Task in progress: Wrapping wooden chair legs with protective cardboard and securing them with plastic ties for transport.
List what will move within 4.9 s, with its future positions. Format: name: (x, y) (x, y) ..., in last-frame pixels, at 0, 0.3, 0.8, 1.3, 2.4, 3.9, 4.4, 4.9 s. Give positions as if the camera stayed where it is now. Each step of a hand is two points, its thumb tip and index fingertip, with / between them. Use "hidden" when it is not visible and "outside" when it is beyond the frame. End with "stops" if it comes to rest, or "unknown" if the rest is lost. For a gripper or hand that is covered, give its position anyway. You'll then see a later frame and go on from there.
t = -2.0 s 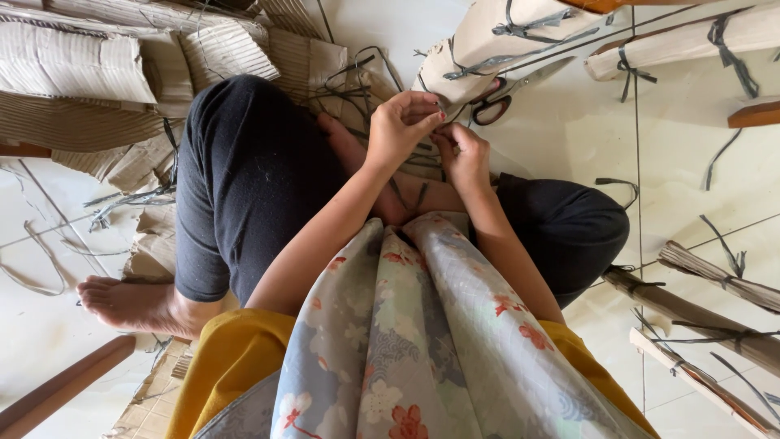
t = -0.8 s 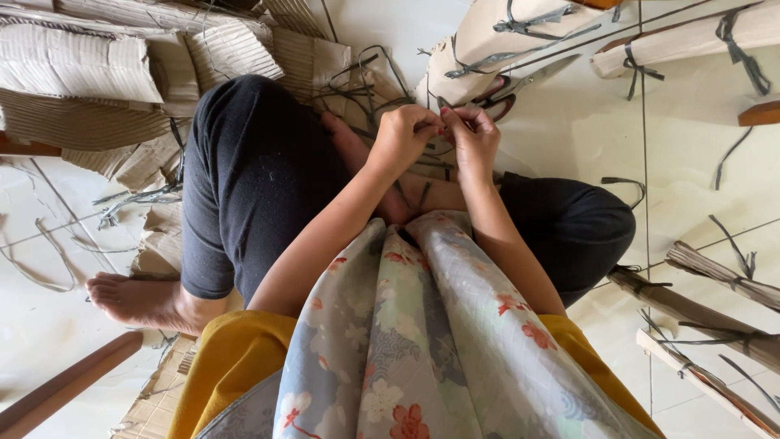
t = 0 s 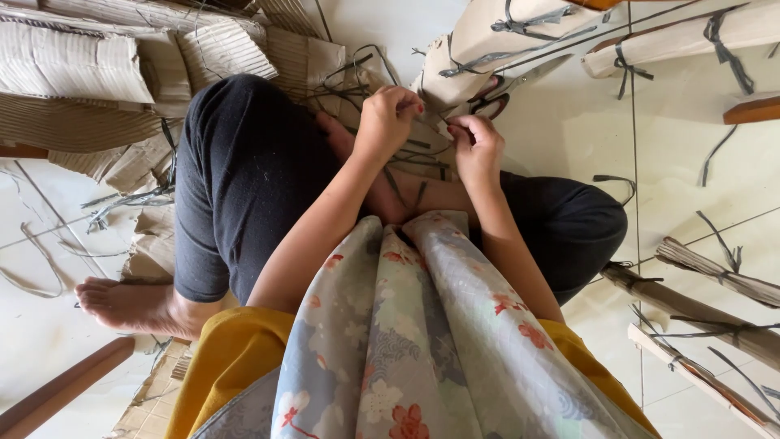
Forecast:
dark plastic tie: (436, 116) (449, 106) (452, 95) (456, 101) (455, 110) (454, 104) stops
left hand: (418, 107)/(417, 107) (437, 113)/(438, 114) (418, 122)/(438, 123) (446, 106)/(440, 102) (454, 108)/(451, 105) (451, 108)/(449, 104) (452, 104)/(447, 114) (448, 107)/(448, 105)
right hand: (454, 120)/(454, 117) (470, 104)/(465, 101) (468, 101)/(467, 104) (472, 99)/(470, 98) (444, 123)/(450, 125) (457, 107)/(460, 102) (455, 105)/(458, 100) (460, 101)/(468, 95)

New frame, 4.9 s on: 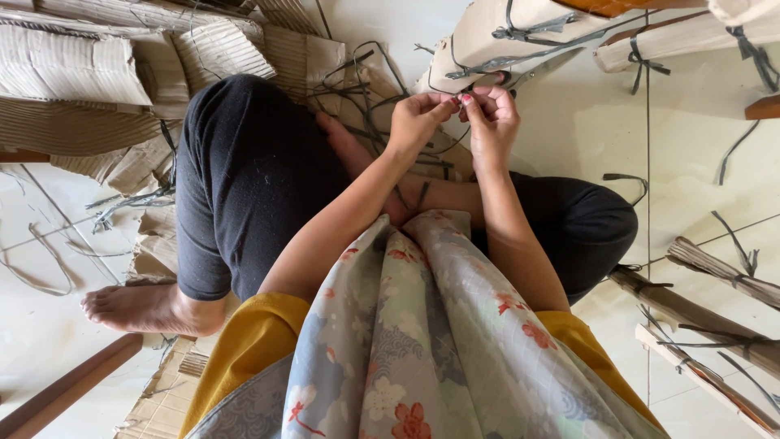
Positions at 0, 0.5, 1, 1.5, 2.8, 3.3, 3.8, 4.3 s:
black-handled scissors: (518, 80) (518, 80) (518, 80) (518, 80) (518, 80) (518, 80) (520, 83) (495, 109)
left hand: (454, 103)/(454, 101) (456, 108)/(455, 96) (458, 104)/(455, 100) (455, 108)/(449, 105) (440, 116)/(432, 101) (426, 147)/(428, 137) (429, 148)/(428, 141) (430, 150)/(429, 145)
right hand: (466, 96)/(475, 90) (473, 98)/(474, 94) (473, 98)/(477, 95) (468, 101)/(470, 96) (470, 106)/(469, 106) (435, 164)/(442, 151) (465, 134)/(482, 105) (473, 119)/(503, 117)

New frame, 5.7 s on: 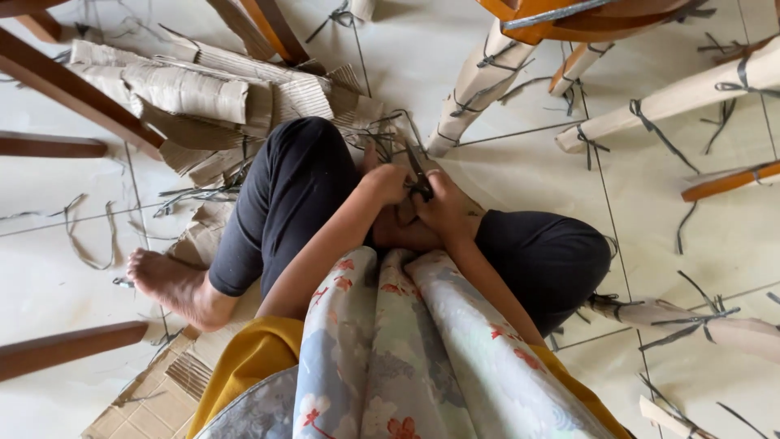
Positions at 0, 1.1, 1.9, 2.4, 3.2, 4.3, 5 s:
black-handled scissors: (418, 173) (369, 158) (353, 187) (341, 195) (344, 179) (396, 101) (356, 46)
bunch of loose plastic ties: hidden hidden (389, 148) (389, 148) (389, 148) (377, 104) (316, 99)
left hand: (407, 189)/(407, 181) (384, 247)/(369, 199) (368, 268)/(361, 225) (355, 271)/(345, 229) (348, 249)/(341, 211) (320, 194)/(330, 184) (337, 190)/(317, 160)
right hand: (413, 190)/(424, 179) (359, 194)/(354, 171) (351, 214)/(349, 193) (345, 215)/(340, 200) (350, 205)/(346, 182) (373, 115)/(387, 109) (321, 57)/(334, 49)

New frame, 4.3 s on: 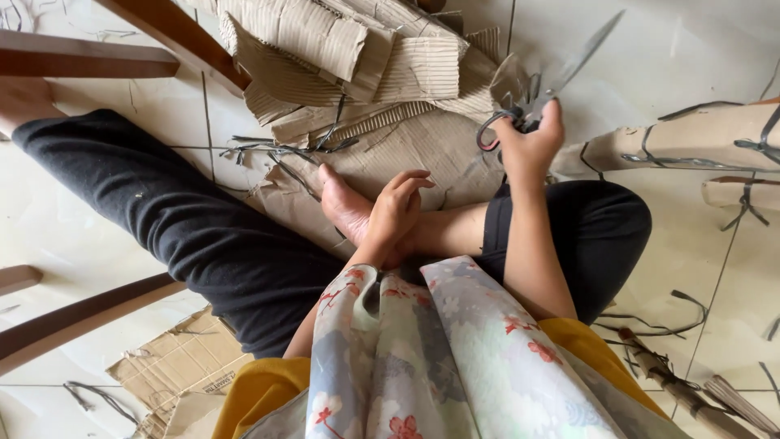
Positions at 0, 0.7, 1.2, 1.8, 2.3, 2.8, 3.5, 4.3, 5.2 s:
black-handled scissors: (542, 101) (572, 75) (481, 115) (482, 110) (482, 106) (482, 106) hidden hidden hidden
bunch of corrugated cardboard strips: (384, 71) (384, 71) (384, 71) (384, 71) (370, 102) (369, 98) (383, 118) (500, 175) (541, 90)
curled cardboard piece: (305, 30) (305, 30) (305, 30) (305, 30) (305, 47) (305, 30) (313, 47) (317, 115) (317, 115)
bunch of loose plastic ties: (518, 100) (486, 129) (448, 160) (522, 119) hidden hidden hidden hidden hidden
left hand: (415, 190)/(432, 185) (445, 205)/(431, 162) (434, 157)/(436, 140) (360, 163)/(355, 137) (329, 147)/(268, 146) (347, 127)/(339, 138) (358, 134)/(354, 131) (504, 241)/(497, 216) (482, 190)/(472, 152)
right hand: (509, 114)/(531, 113) (523, 84)/(549, 79) (466, 135)/(483, 134) (433, 118)/(452, 65) (364, 134)/(389, 77) (352, 76)/(384, 18) (380, 133)/(417, 109) (527, 242)/(572, 243) (561, 75)/(614, 41)

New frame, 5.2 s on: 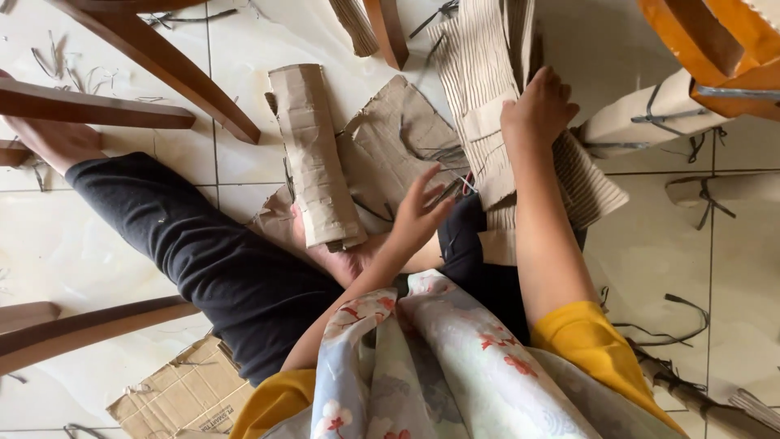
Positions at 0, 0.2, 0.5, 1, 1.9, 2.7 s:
bunch of corrugated cardboard strips: (506, 122) (499, 120) (484, 132) stops
curled cardboard piece: (314, 156) (314, 156) (321, 148) (399, 160) (442, 117) (442, 117)
left hand: (451, 199)/(440, 168) (371, 197)/(358, 165) (354, 203)/(294, 172) (406, 233)/(377, 198) (281, 177)/(251, 152) (296, 163)/(290, 143)
right hand: (510, 101)/(547, 70) (455, 127)/(492, 69) (352, 192)/(368, 156) (377, 190)/(412, 161) (338, 130)/(338, 110) (326, 115)/(348, 80)

